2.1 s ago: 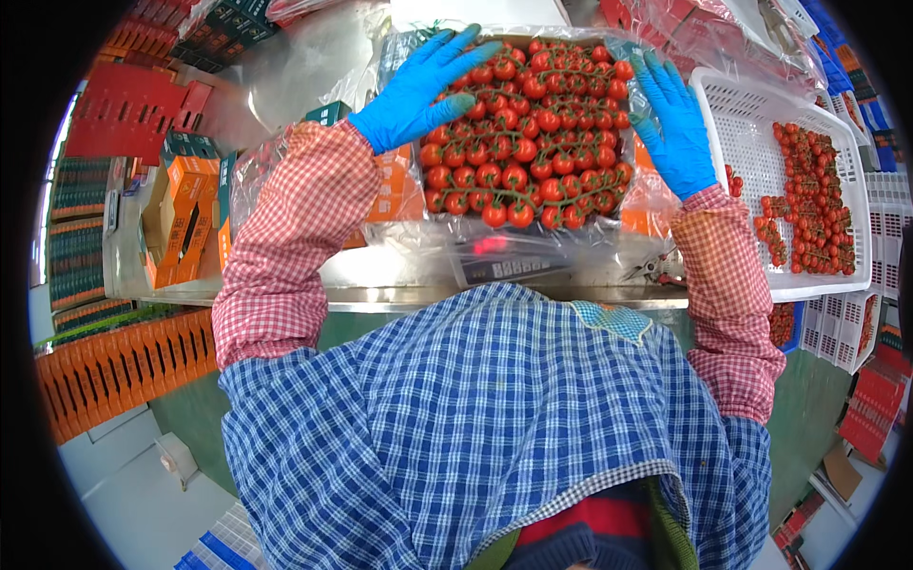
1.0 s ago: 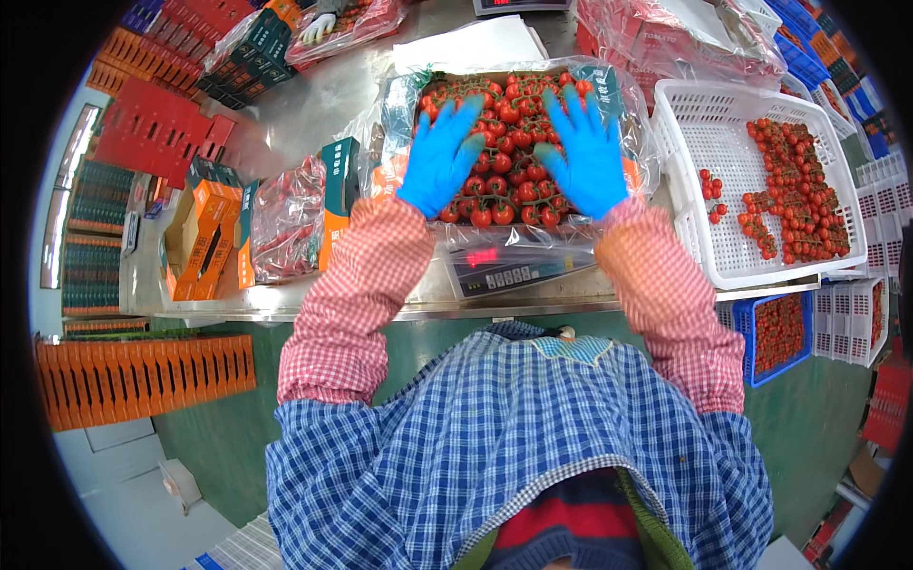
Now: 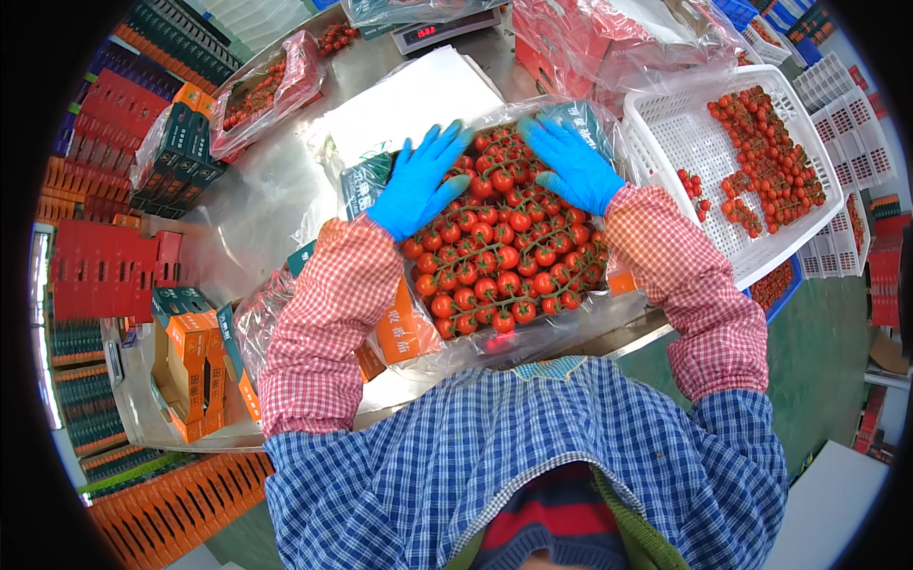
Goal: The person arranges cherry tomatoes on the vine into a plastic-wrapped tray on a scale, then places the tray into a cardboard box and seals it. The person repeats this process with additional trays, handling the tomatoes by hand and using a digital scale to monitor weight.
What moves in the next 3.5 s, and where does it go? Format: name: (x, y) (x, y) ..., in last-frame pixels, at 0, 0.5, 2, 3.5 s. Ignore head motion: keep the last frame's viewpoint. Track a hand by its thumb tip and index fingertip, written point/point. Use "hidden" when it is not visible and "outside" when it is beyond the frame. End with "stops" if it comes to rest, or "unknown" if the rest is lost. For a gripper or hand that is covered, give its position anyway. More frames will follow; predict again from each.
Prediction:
left hand: (467, 180)/(465, 134) (507, 187)/(533, 148) (512, 253)/(528, 212) (463, 157)/(415, 90)
right hand: (536, 176)/(523, 126) (528, 172)/(535, 114) (552, 234)/(545, 203) (496, 106)/(507, 91)

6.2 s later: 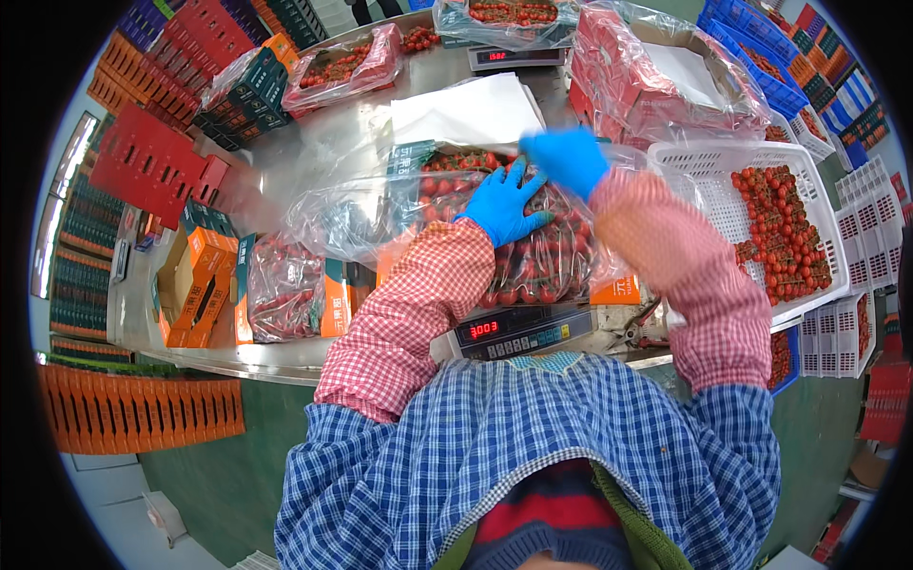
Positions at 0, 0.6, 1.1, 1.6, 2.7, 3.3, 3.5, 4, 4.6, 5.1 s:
clear plastic liner bag: (492, 221) (517, 227) (494, 211) (496, 213) (463, 218) (465, 224) (501, 233) (504, 242) (506, 227) (507, 226)
left hand: (544, 214)/(539, 175) (567, 214)/(592, 192) (580, 230)/(594, 203) (571, 201)/(589, 177) (478, 225)/(445, 197) (479, 232)/(459, 226) (481, 224)/(458, 213) (485, 235)/(448, 214) (466, 221)/(426, 200) (403, 214)/(396, 223)
right hand: (536, 155)/(531, 136) (654, 186)/(674, 173) (557, 248)/(594, 215) (538, 216)/(562, 204) (496, 214)/(481, 175) (388, 276)/(358, 261) (454, 225)/(423, 208) (418, 213)/(410, 206) (544, 229)/(576, 194) (630, 200)/(630, 183)

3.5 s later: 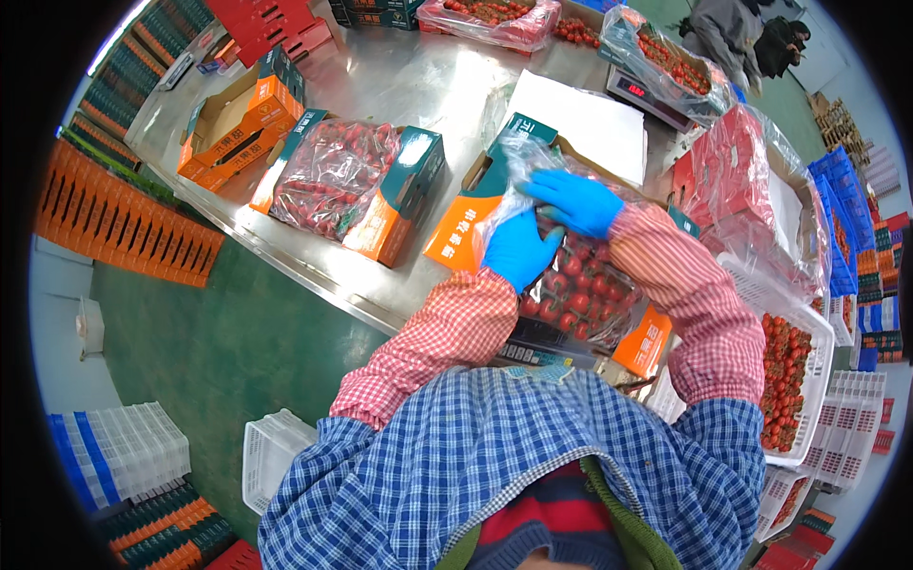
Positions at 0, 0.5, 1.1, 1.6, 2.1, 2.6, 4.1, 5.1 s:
orange and teal cardboard box full of tomatoes: (573, 249) (573, 249) (573, 249) (573, 244) (425, 195) (334, 165) (333, 173) (333, 173)
clear plastic liner bag: (571, 249) (563, 257) (577, 247) (573, 245) (426, 195) (336, 168) (319, 169) (319, 169)
orange and teal cardboard box: (240, 117) (240, 117) (240, 117) (240, 117) (240, 117) (240, 117) (347, 19) (567, 234)
left hand: (558, 231)/(542, 209) (554, 242)/(533, 203) (546, 220)/(519, 179) (490, 178)/(474, 181) (321, 152)/(330, 153) (268, 133)/(282, 145) (392, 48)/(391, 28) (611, 450)/(625, 447)
right hand: (535, 218)/(515, 185) (500, 184)/(494, 172) (608, 269)/(648, 255) (682, 286)/(689, 271) (556, 215)/(575, 192) (411, 179)/(439, 165) (339, 185)/(342, 148) (566, 454)/(570, 444)

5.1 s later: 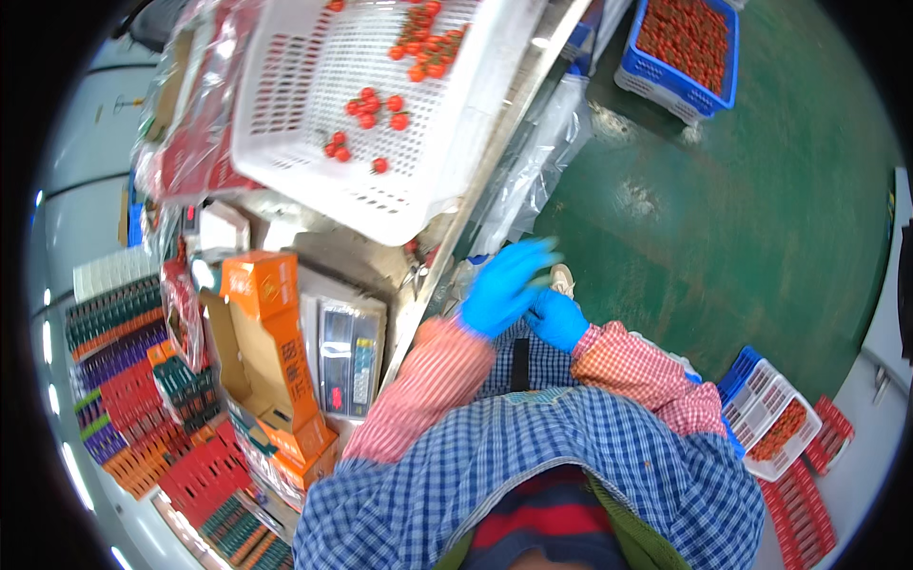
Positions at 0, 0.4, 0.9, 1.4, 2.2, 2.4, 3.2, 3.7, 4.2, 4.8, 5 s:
orange and teal cardboard box: (260, 349) (260, 349) (260, 349) (260, 349) (260, 349) (260, 349) (260, 349) (260, 349) (260, 349) (313, 321) (239, 363)
clear plastic liner bag: (535, 164) (535, 164) (544, 152) (532, 263) (360, 392) (246, 425) (215, 512) (264, 364) (240, 370) (308, 323) (245, 360)
left hand: (515, 261)/(510, 240) (523, 173)/(516, 164) (524, 172)/(517, 166) (567, 297)/(565, 289) (258, 378)/(234, 365) (227, 443)/(222, 438) (261, 536)/(245, 541) (278, 346)/(255, 365) (238, 399)/(225, 390) (262, 357)/(269, 353) (244, 398)/(245, 388)
right hand: (523, 313)/(516, 300) (561, 334)/(556, 324) (563, 266)/(556, 250) (515, 192)/(511, 183) (540, 48)/(480, 32) (313, 15)/(216, 31) (203, 335)/(182, 332) (271, 319)/(227, 307) (208, 253)/(193, 254) (279, 158)/(296, 161) (257, 170)/(250, 170)

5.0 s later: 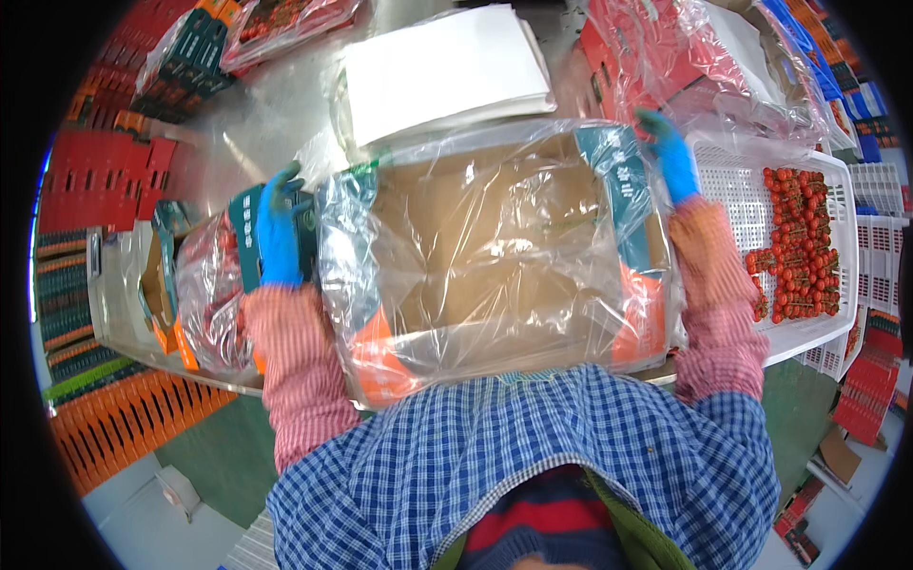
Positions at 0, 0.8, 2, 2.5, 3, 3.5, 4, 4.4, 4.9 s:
white paper sheet: hidden hidden hidden (473, 378) (468, 208) (485, 186) (468, 216) (496, 213) (470, 231)
cherry tomato vine bunch: (753, 295) (753, 295) (753, 295) (753, 295) (753, 295) (753, 295) (753, 295) (753, 295) (730, 293)
left hand: (297, 200)/(303, 184) (402, 350)/(417, 337) (400, 427)/(405, 415) (377, 450)/(345, 455) (478, 271)/(464, 193) (470, 291)/(483, 215) (440, 217)/(447, 148) (455, 295)/(500, 205) (725, 250)/(745, 208)
right hand: (649, 138)/(638, 119) (592, 333)/(591, 320) (465, 315)/(459, 304) (541, 316)/(526, 291) (528, 181)/(539, 136) (486, 279)/(489, 231) (496, 144)/(517, 128) (547, 221)/(542, 182) (728, 306)/(733, 292)

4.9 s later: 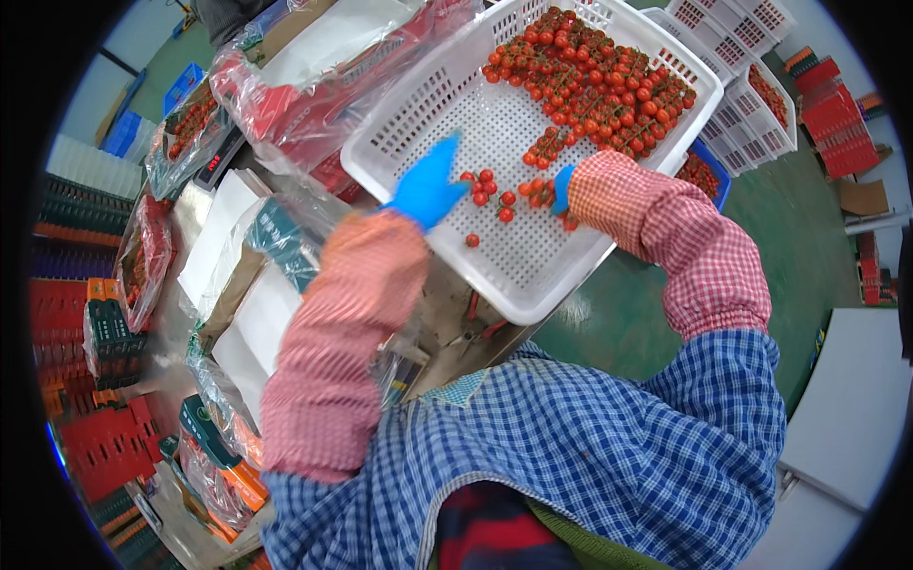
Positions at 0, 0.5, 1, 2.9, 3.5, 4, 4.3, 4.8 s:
cherry tomato vine bunch: (549, 199) (558, 229) (463, 160) (292, 387) (292, 387) (292, 387) hidden hidden
cherry tomato vine bunch: (546, 147) (538, 147) (214, 358) hidden (263, 413) stops
cherry tomato vine bunch: hidden hidden hidden (292, 171) (250, 360) (251, 375) (251, 385) (252, 401)
cherry tomato vine bunch: hidden hidden hidden (390, 107) (262, 333) (277, 357) stops
cherry tomato vine bunch: hidden hidden hidden (477, 70) (477, 70) (477, 70) (494, 73) (466, 107)
cherry tomato vine bunch: hidden hidden hidden hidden hidden hidden (522, 121) (510, 141)
left hand: (464, 188)/(448, 138) (534, 169)/(527, 141) (223, 362)/(220, 317) (287, 178)/(342, 140) (255, 370)/(245, 348) (275, 246)/(270, 214) (482, 93)/(472, 76) (468, 132)/(452, 124)
right hand: (559, 211)/(559, 194) (536, 229)/(521, 228) (478, 161)/(458, 170) (417, 109)/(381, 98) (252, 329)/(269, 328) (488, 107)/(497, 101) (522, 108)/(565, 98) (513, 131)/(551, 107)

